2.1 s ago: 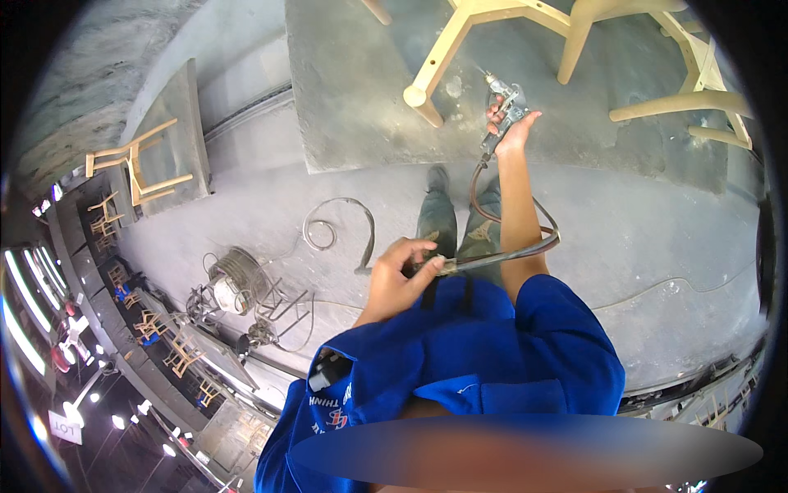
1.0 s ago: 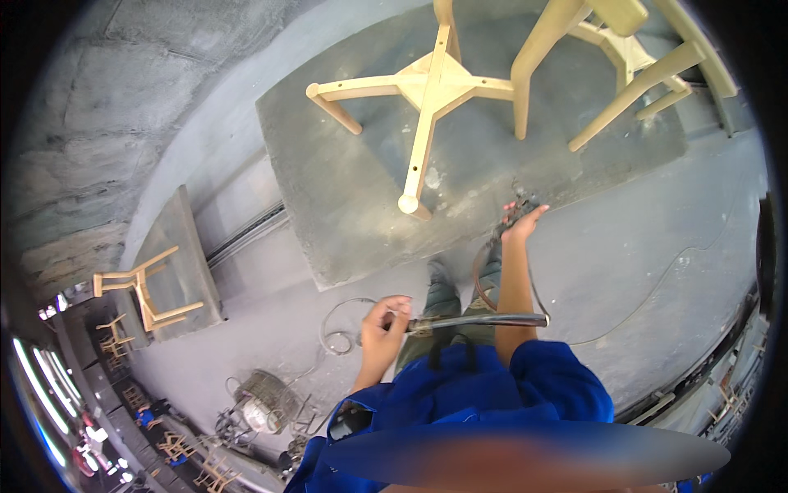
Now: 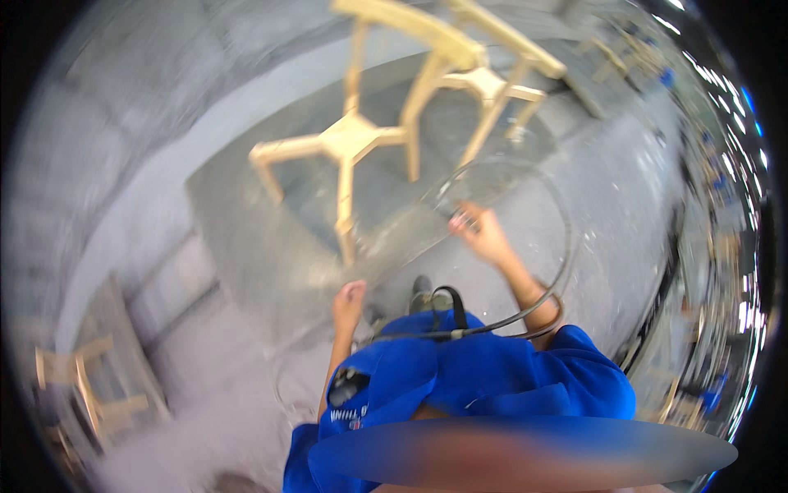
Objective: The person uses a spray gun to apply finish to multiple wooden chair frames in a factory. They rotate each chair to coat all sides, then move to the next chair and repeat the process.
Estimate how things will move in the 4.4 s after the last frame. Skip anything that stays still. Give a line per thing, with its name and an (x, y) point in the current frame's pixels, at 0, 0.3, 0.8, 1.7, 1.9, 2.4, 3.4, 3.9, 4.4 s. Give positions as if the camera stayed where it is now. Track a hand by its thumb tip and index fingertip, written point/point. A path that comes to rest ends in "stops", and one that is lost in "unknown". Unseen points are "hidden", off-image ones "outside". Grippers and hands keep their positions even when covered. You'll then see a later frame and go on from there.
metal spray gun: (453, 212) (474, 278) (494, 265) (518, 247) (531, 240) (546, 212) (470, 201) (424, 261) (408, 242)
spray gun hose bundle: (461, 333) (464, 341) (468, 334) (480, 296) (496, 293) (517, 290) (491, 334) (451, 333) (427, 315)
light wooden chair frame: (350, 138) (354, 140) (349, 140) (374, 161) (375, 140) (363, 127) stops
left hand: (362, 284)/(361, 284) (349, 225)/(339, 220) (344, 234)/(327, 229) (424, 250)/(419, 240) (438, 202)/(432, 193) (410, 273)/(402, 274) (372, 341)/(370, 337) (359, 353)/(354, 346) (364, 333)/(357, 325)
right hand: (446, 225)/(451, 209) (484, 279)/(470, 287) (498, 265)/(487, 276) (524, 245)/(511, 253) (538, 238)/(520, 244) (569, 210)/(538, 208) (484, 204)/(464, 212) (448, 248)/(415, 257) (429, 234)/(400, 235)

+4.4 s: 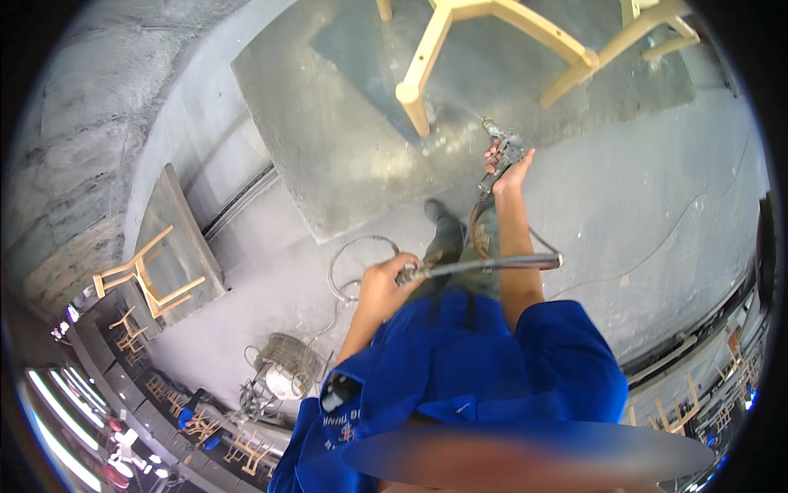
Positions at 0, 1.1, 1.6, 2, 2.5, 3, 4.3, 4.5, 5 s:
metal spray gun: (506, 150) (543, 141) (641, 80) (577, 43) (503, 21) hidden (663, 134) (670, 166) (646, 227)
spray gun hose bundle: (505, 263) (528, 255) (550, 303) (509, 285) (519, 306) (487, 436) (642, 265) (652, 258) (658, 277)
left hand: (420, 276)/(415, 264) (474, 266)/(451, 250) (430, 307)/(410, 286) (372, 308)/(360, 298) (347, 300)/(335, 290) (364, 323)/(366, 294) (530, 281)/(521, 252) (556, 257)/(547, 231) (635, 228)/(620, 221)
right hand: (535, 148)/(497, 139) (571, 153)/(541, 129) (668, 95)/(633, 75) (611, 53)/(568, 39) outside unknown

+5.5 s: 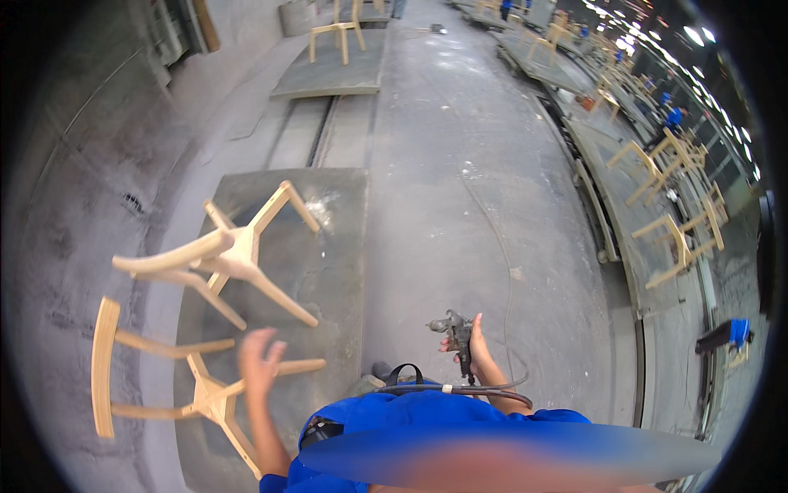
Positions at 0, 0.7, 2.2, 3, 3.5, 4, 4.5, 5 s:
metal spray gun: (458, 333) (461, 324) (395, 156) (310, 116) (365, 161) (299, 199) (283, 235) (270, 199)
spray gun hose bundle: (451, 389) (458, 371) (406, 192) (366, 155) (391, 213) (366, 234) (335, 267) (326, 220)
light wooden chair frame: (236, 251) (239, 250) (265, 192) (254, 178) (233, 211) (204, 232) (209, 242) (204, 235)
left hand: (280, 345)/(271, 335) (214, 259)/(193, 249) (265, 168)/(242, 167) (187, 106)/(169, 118) (252, 204)/(216, 201) (266, 242)/(262, 251) (260, 237)/(256, 249) (251, 236)/(248, 248)
right hand: (480, 315)/(448, 330) (457, 331)/(452, 333) (402, 147)/(395, 165) (319, 105)/(309, 124) (364, 146)/(361, 164) (299, 187)/(300, 207) (285, 216)/(281, 237) (283, 183)/(266, 208)

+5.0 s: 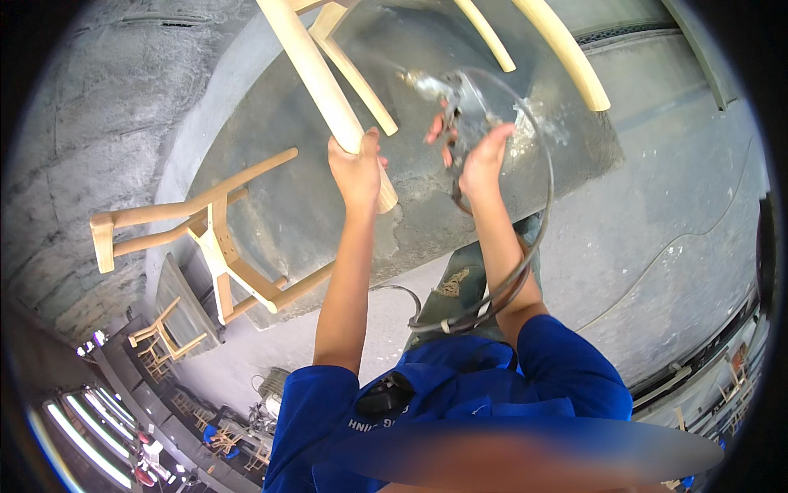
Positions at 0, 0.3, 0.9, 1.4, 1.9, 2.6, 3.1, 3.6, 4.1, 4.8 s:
metal spray gun: (463, 111) (514, 65) (457, 82) (457, 134) (610, 127) hidden hidden (726, 394) (712, 424) (665, 296)
spray gun hose bundle: (462, 320) (465, 272) (453, 289) (464, 346) (474, 404) outside (548, 465) (562, 442) (559, 460) (560, 390)
light wooden chair frame: (335, 12) (331, 12) (327, 12) outside (324, 1) (372, 47) (417, 52) (451, 36) (497, 63) (497, 63)
left hand: (375, 128)/(359, 134) (374, 127)/(359, 133) (364, 117)/(352, 124) (363, 116)/(351, 123) (406, 167)/(389, 170) (449, 217)/(426, 204) (459, 219)/(443, 213) (458, 170)/(442, 168) (442, 147)/(437, 142) (426, 331)/(428, 334)
right hand: (515, 124)/(443, 108) (541, 75)/(501, 74) (477, 113)/(457, 87) (501, 165)/(446, 127) (653, 219)/(590, 120) unknown

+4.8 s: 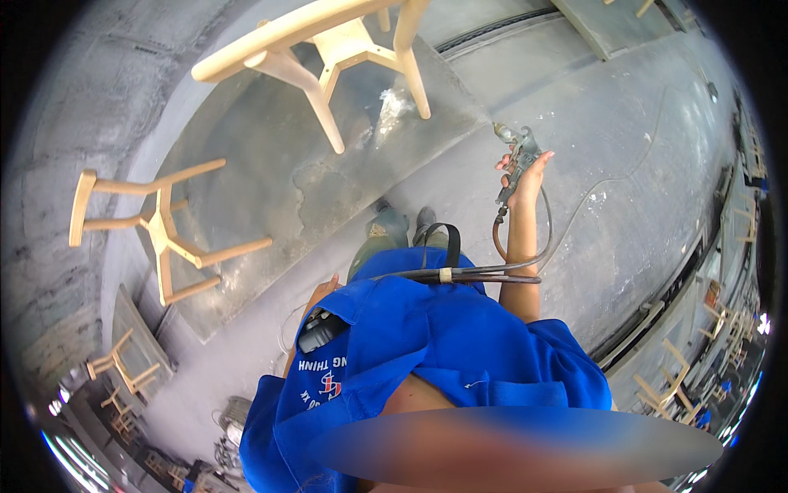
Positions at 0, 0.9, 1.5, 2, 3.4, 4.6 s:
metal spray gun: (520, 153) (503, 194) (425, 199) (422, 193) (416, 274) (571, 228)
spray gun hose bundle: (458, 275) (439, 324) (400, 296) (378, 304) (377, 349) (464, 310)
light wooden chair frame: (343, 43) (343, 43) (343, 43) (343, 43) (340, 47) (348, 82)
left hand: (336, 275)/(342, 286) (302, 270)/(320, 282) (283, 287)/(295, 297) (275, 272)/(288, 281) (219, 98)/(222, 74) (465, 70)/(448, 58)
right hand: (555, 150)/(513, 146) (550, 201)/(501, 178) (458, 192)/(419, 192) (468, 202)/(413, 188) (426, 289)/(411, 281) (558, 243)/(578, 216)

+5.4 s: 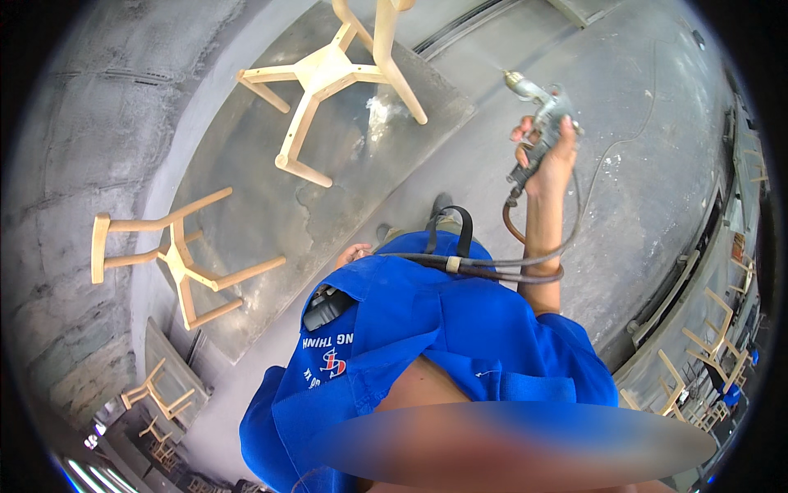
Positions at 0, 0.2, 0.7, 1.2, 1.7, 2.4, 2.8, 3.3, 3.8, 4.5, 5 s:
metal spray gun: (545, 117) (499, 127) (449, 148) (372, 165) (407, 139) (387, 188) (358, 146) (372, 145) (403, 142) (374, 90) (371, 139)
spray gun hose bundle: (462, 265) (461, 244) (434, 244) (378, 311) (387, 260) (392, 241) (360, 238) (361, 236) (362, 234) (377, 266) (360, 283)
left hand: (366, 252)/(370, 245) (366, 262)/(367, 260) (348, 287)/(348, 290) (325, 267)/(324, 255) (311, 254)/(305, 239) (321, 265)/(316, 253) (317, 262)/(311, 252) (310, 256)/(306, 247) (314, 244)/(311, 237) (311, 252)/(312, 233) (290, 143)/(283, 143)
right hand: (568, 119)/(540, 106) (513, 113)/(499, 117) (443, 150)/(448, 139) (385, 182)/(356, 150) (406, 143)/(416, 128) (387, 177)/(386, 184) (370, 136)/(355, 142) (383, 137)/(374, 140) (417, 145)/(404, 137) (367, 100)/(382, 92) (362, 154)/(373, 132)

